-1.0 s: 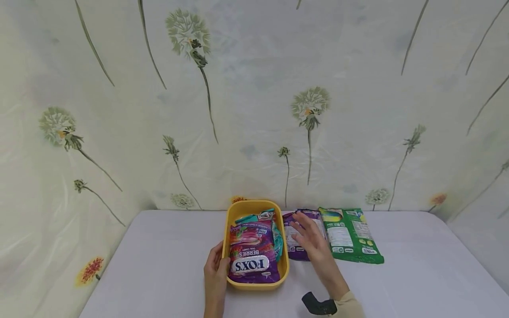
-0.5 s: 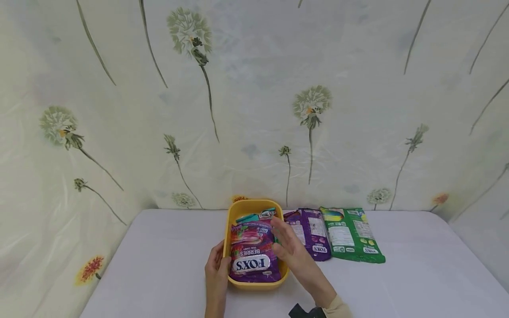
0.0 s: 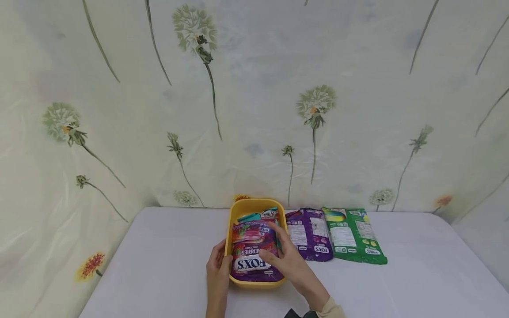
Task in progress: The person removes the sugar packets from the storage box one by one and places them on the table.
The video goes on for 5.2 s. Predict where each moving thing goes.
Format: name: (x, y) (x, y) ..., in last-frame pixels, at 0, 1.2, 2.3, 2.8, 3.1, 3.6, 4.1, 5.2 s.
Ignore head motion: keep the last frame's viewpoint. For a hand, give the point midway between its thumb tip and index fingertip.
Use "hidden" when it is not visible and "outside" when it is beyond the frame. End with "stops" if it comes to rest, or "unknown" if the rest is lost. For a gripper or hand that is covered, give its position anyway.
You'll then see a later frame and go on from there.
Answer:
purple Fox's Berries candy bag: (255, 252) (254, 246) (258, 240) (262, 239) (264, 239) (267, 238) (273, 238) (287, 243)
right hand: (274, 231) (271, 239) (279, 234) (284, 233) (286, 232) (290, 232) (296, 232) (312, 241)

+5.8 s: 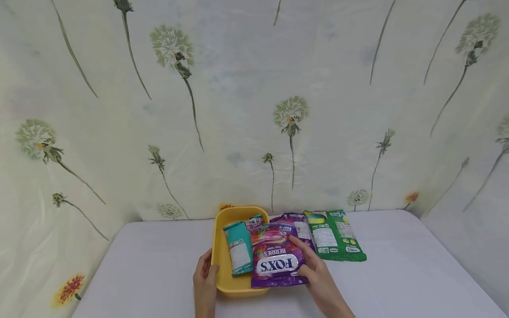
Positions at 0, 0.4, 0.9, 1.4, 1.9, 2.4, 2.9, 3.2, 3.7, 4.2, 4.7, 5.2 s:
purple Fox's Berries candy bag: (278, 254) (282, 257) (290, 260) (294, 261) (296, 263) (299, 264) (302, 267) (304, 272) (303, 278) stops
right hand: (301, 249) (306, 252) (316, 255) (319, 257) (321, 259) (323, 261) (326, 265) (326, 269) (326, 275) (325, 280) (321, 277) (320, 267)

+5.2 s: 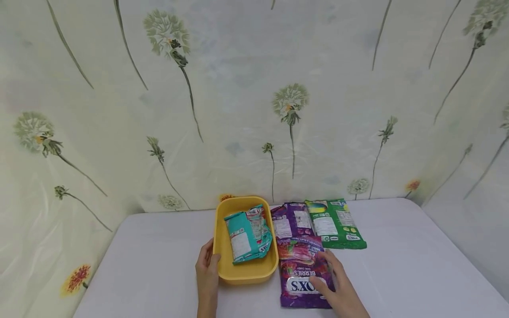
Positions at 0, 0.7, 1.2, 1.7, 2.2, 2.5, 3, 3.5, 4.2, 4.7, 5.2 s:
teal candy bag: (248, 235) (248, 235) (248, 235) (248, 235) (247, 235) (246, 235) (246, 236) (243, 239) (243, 242) (239, 240) (237, 239)
right hand: (320, 256) (286, 229) (264, 226) (258, 228) (257, 224) (257, 221) (259, 222) (257, 224) (255, 227) stops

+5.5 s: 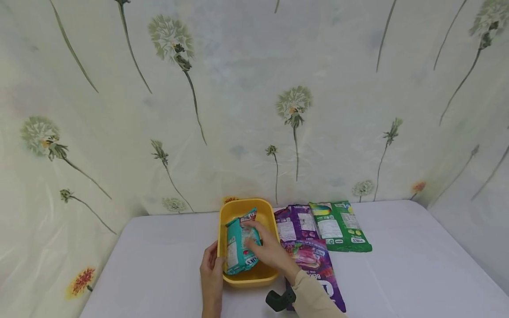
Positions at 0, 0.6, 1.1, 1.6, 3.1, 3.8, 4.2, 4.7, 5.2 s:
teal candy bag: (243, 243) (242, 242) (242, 240) (245, 234) (256, 238) (260, 243) (261, 245) (264, 246) (269, 245)
right hand: (254, 229) (252, 232) (253, 232) (259, 226) (273, 229) (277, 234) (279, 235) (282, 235) (287, 234)

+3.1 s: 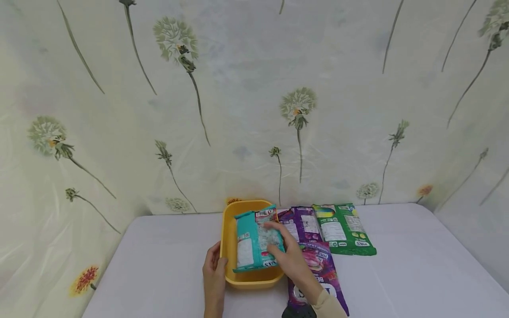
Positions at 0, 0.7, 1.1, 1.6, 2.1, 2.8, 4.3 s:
teal candy bag: (258, 239) (262, 245) (263, 247) (266, 247) (272, 247) (277, 246) (289, 243)
right hand: (276, 231) (280, 235) (281, 237) (284, 237) (290, 236) (296, 235) (309, 233)

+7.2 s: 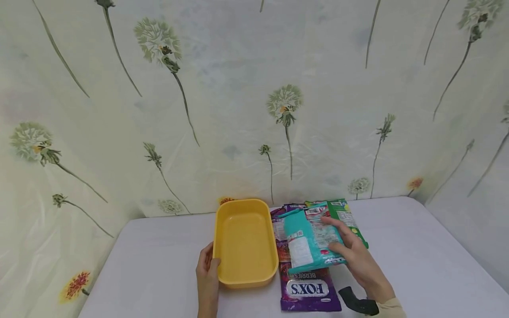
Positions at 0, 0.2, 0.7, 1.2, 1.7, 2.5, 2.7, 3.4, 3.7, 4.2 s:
teal candy bag: (312, 238) (315, 238) (326, 242) (332, 246) (343, 250) (357, 261) (357, 262) stops
right hand: (332, 226) (335, 227) (344, 229) (349, 233) (360, 238) (374, 245) (373, 247) (373, 244) (381, 233) (377, 226)

